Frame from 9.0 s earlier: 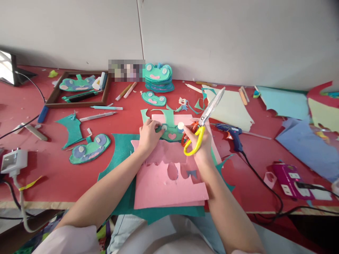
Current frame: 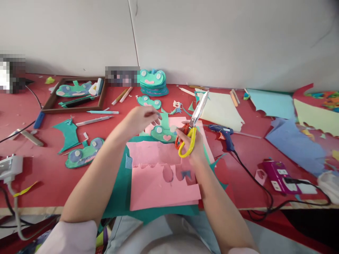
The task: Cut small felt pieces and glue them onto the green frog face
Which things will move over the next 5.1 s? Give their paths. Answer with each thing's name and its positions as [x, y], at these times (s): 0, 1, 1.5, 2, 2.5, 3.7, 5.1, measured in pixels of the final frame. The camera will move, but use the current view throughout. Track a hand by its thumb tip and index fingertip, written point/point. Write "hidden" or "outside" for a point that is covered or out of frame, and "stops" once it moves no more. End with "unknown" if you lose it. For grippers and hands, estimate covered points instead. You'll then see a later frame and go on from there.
scissors with yellow and red handles: hidden [189, 126] [193, 124] [188, 125] [182, 128] stops
small round pale felt piece: [173, 129] [173, 129] [175, 126] [170, 115] [169, 106] [178, 106] [176, 106]
left hand: [158, 117]/[160, 121] [175, 111]/[179, 117] [175, 128]/[174, 128] [170, 118]/[169, 119] [170, 109]/[167, 110] [175, 108]/[175, 109] [174, 108]/[174, 110]

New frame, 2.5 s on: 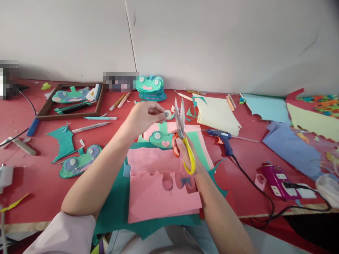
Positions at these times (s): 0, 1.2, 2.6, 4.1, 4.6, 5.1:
small round pale felt piece: [168, 114] [177, 114] stops
left hand: [168, 115]/[165, 117] [174, 114]/[173, 116] stops

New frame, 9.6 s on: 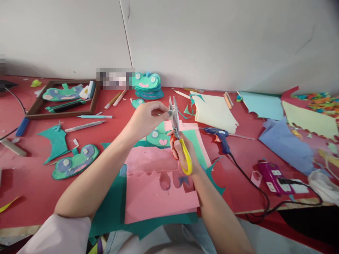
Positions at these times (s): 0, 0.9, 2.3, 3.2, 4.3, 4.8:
small round pale felt piece: [171, 114] [167, 114] [169, 115] [170, 112] [177, 112] [177, 112]
left hand: [172, 114]/[170, 116] [171, 115]/[167, 117] [166, 117]/[168, 115] [170, 116]/[168, 113] [177, 112]/[175, 115] [177, 113]/[174, 116]

